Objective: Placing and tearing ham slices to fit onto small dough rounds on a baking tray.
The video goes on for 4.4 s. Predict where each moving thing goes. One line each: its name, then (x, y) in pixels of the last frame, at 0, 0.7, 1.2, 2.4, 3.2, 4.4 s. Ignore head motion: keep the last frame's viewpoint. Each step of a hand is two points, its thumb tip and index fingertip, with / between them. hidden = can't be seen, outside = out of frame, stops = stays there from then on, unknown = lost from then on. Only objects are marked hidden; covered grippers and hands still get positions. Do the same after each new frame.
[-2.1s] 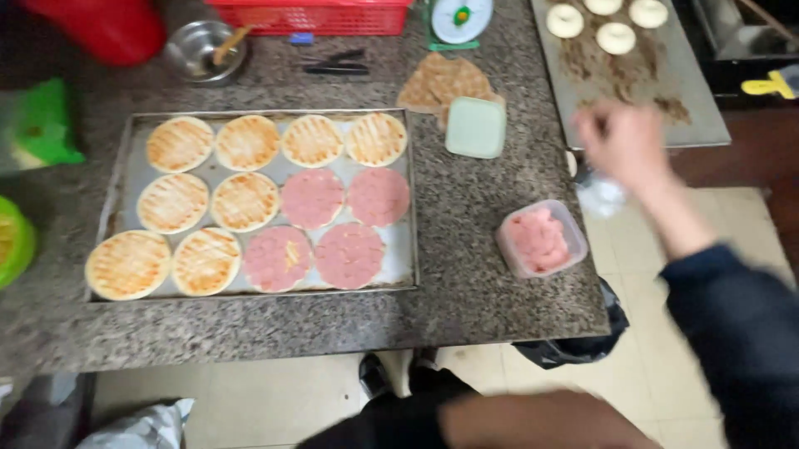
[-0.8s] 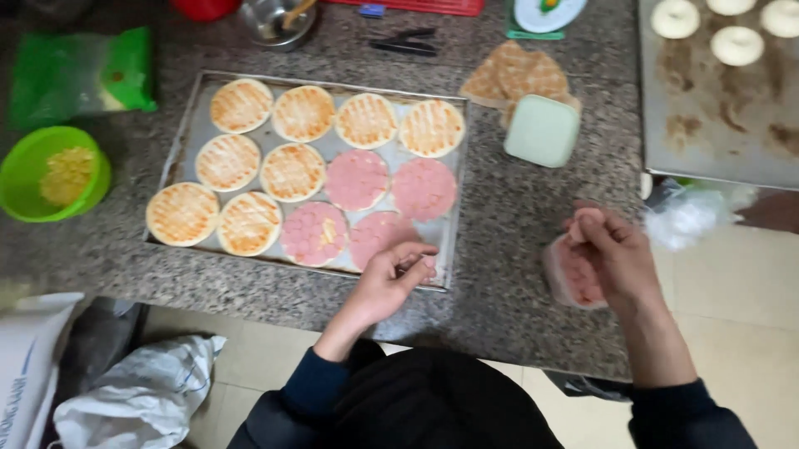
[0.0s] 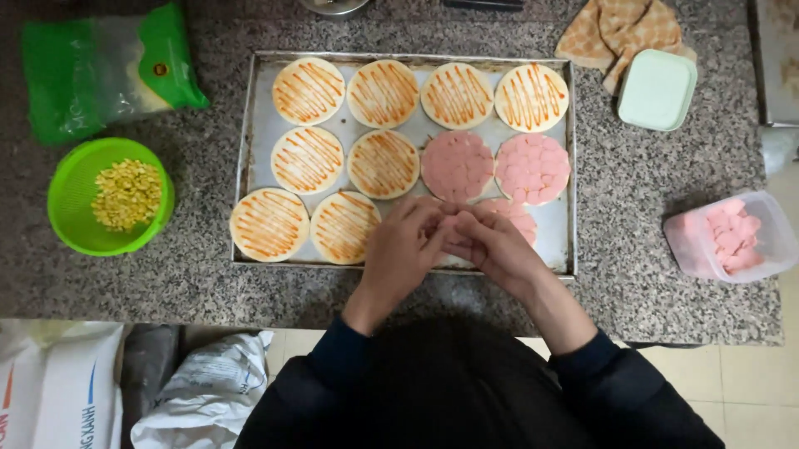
handful of pink ham slices: (459, 229) (478, 233) (490, 236) (487, 241) stops
left hand: (449, 224)/(444, 221) (438, 216)/(429, 218) (439, 220)/(431, 224) (433, 224)/(424, 225) (472, 238)/(471, 230) (471, 240)/(459, 239)
right hand: (456, 214)/(441, 206) (480, 221)/(467, 216) (482, 232)/(479, 225) (484, 228)/(477, 234) (483, 229)/(473, 238) (468, 237)/(468, 234)

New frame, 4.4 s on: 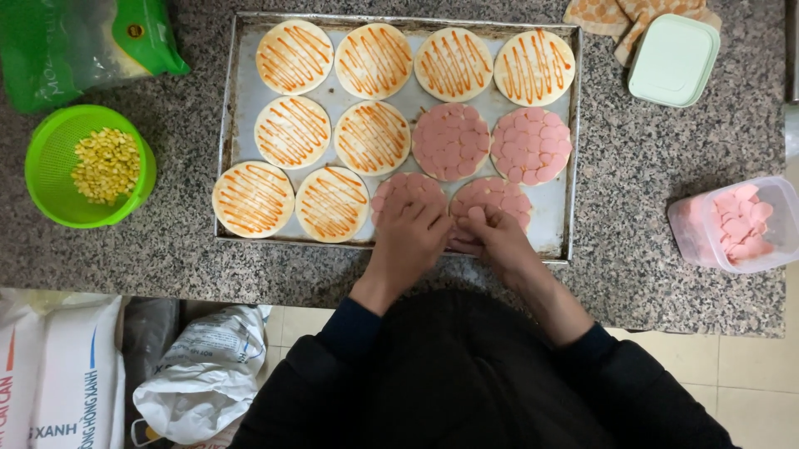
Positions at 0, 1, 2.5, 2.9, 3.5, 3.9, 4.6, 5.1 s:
handful of pink ham slices: (472, 222) (473, 221) (420, 132) (419, 135) (402, 141) (400, 144) (421, 141) (419, 142)
left hand: (457, 222)/(444, 220) (423, 215)/(412, 221) (377, 108)/(370, 114) (377, 105)/(369, 110) (387, 125)/(388, 118) (379, 120)/(376, 121) (379, 119)/(373, 123) (378, 119)/(368, 124)
right hand: (457, 217)/(458, 215) (478, 205)/(471, 208) (420, 124)/(421, 127) (417, 128)/(419, 136) (400, 116)/(400, 129) (401, 118)/(398, 133) (429, 120)/(422, 132) (426, 120)/(414, 133)

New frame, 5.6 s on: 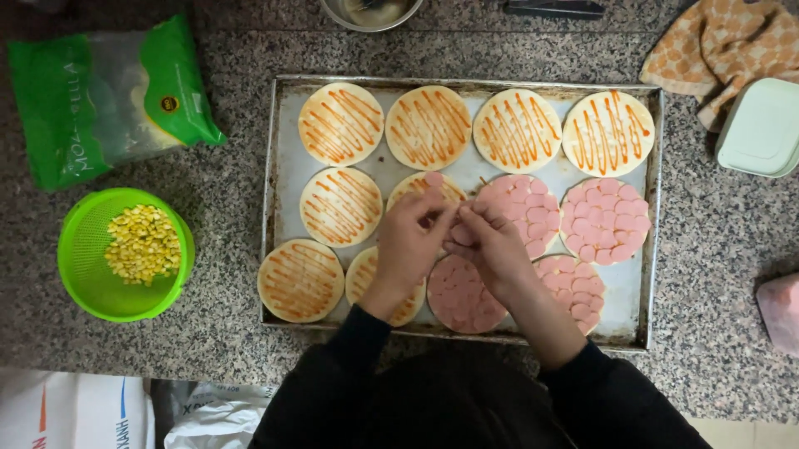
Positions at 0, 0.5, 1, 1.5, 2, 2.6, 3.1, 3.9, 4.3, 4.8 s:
handful of pink ham slices: (463, 231) (475, 225) (482, 224) (468, 234) (476, 235) (479, 236) (469, 239) (467, 247) (476, 238) (474, 234)
left hand: (456, 212)/(448, 211) (438, 215)/(426, 220) (429, 213)/(419, 219) (463, 229)/(462, 223) (411, 229)/(406, 234) (428, 229)/(419, 235) (457, 239)/(458, 233) (461, 248)/(461, 244) (421, 241)/(416, 241) (433, 240)/(422, 237)
right hand: (462, 209)/(461, 210) (484, 217)/(478, 204) (495, 211)/(488, 219) (472, 219)/(461, 212) (480, 221)/(475, 226) (483, 229)/(484, 231) (474, 221)/(471, 230) (468, 226)/(457, 215) (488, 222)/(477, 226) (477, 225)/(471, 227)

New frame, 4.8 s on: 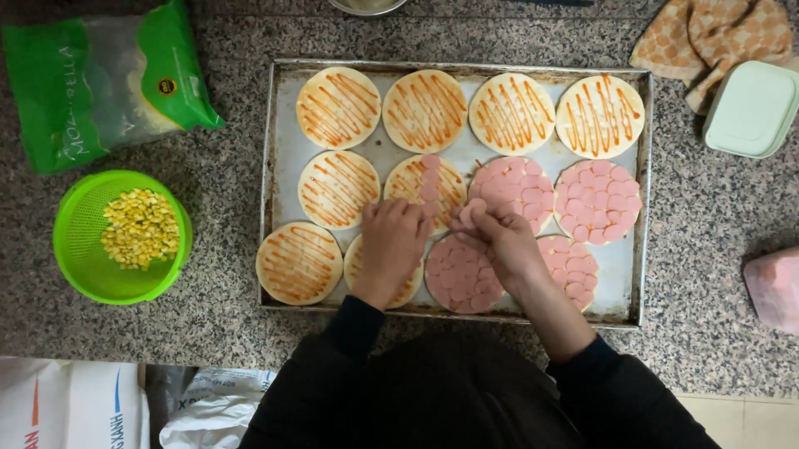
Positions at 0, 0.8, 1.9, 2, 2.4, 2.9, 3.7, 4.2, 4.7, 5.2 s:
handful of pink ham slices: (472, 215) (452, 216) (466, 194) (466, 195) (460, 195) (451, 200) (456, 200) (444, 200) stops
left hand: (431, 222)/(421, 220) (445, 213)/(439, 209) (419, 159)/(406, 169) (422, 156)/(406, 169) (421, 157)/(404, 166) (444, 196)/(439, 188) (402, 173)/(393, 179) (415, 180)/(405, 184) (381, 186)/(378, 189) (392, 192)/(383, 200)
right hand: (475, 205)/(469, 208) (444, 221)/(437, 208) (468, 189)/(467, 197) (467, 189)/(465, 197) (463, 190)/(462, 197) (456, 188)/(453, 199) (466, 189)/(462, 199) (453, 196)/(449, 202) (446, 203)/(439, 198) (447, 202)/(446, 199)

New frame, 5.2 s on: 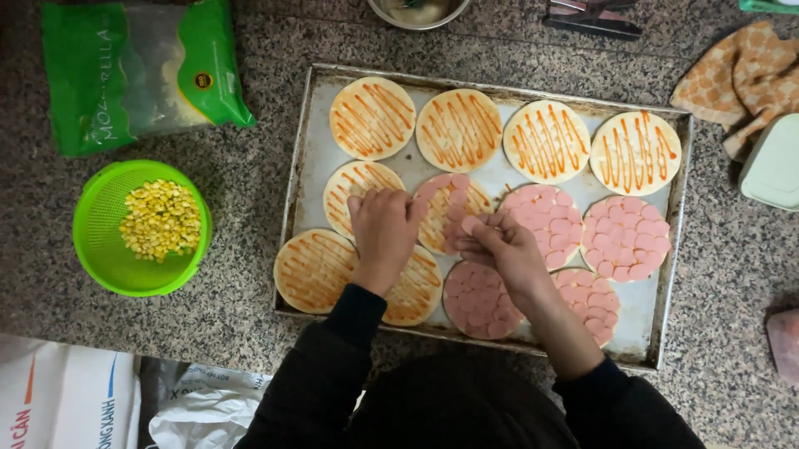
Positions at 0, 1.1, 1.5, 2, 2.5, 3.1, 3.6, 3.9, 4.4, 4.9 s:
handful of pink ham slices: hidden hidden hidden hidden hidden outside outside (674, 317) (534, 292) (485, 273)
left hand: (418, 208)/(409, 215) (420, 226)/(412, 235) (420, 226)/(408, 236) (424, 235)/(423, 231) (509, 296)/(515, 283) (596, 351)/(589, 334) (655, 366)/(642, 355) (727, 367)/(718, 351) (535, 309)/(532, 297) (408, 239)/(403, 241)
right hand: (475, 225)/(473, 221) (474, 230)/(465, 232) (476, 231)/(467, 232) (527, 241)/(515, 245) outside outside outside (698, 303)/(677, 300) (543, 274)/(522, 282) (493, 247)/(480, 262)

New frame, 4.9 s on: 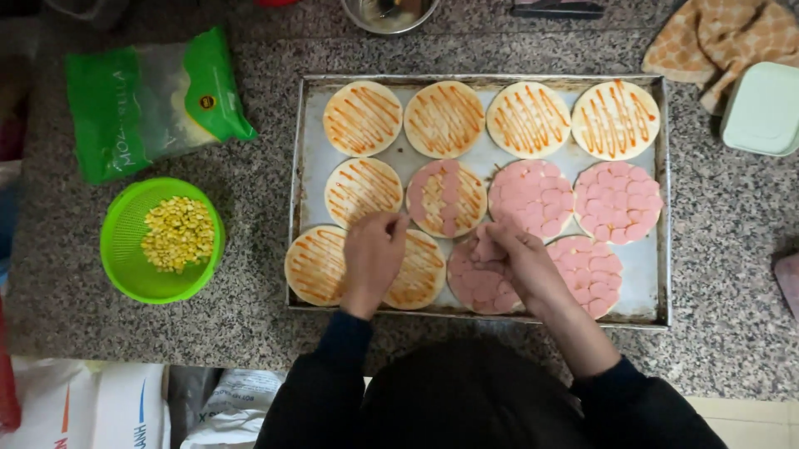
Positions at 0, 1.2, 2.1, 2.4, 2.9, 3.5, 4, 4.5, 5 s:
handful of pink ham slices: (486, 246) (469, 250) (486, 244) (474, 246) (479, 236) (489, 224) (480, 226) (477, 221) (483, 218)
left hand: (410, 223)/(406, 227) (458, 232)/(452, 231) (437, 223)/(427, 222) (458, 227)/(447, 224) (425, 194)/(418, 200) (438, 176)/(427, 180) (476, 215)/(474, 208) (473, 222)/(469, 221) (441, 195)/(433, 197)
right hand: (490, 220)/(480, 237) (465, 224)/(461, 242) (486, 221)/(474, 235) (495, 211)/(465, 232) (474, 225)/(465, 222) (491, 213)/(477, 208) (489, 204)/(474, 201) (478, 208)/(468, 201) (482, 213)/(475, 200)

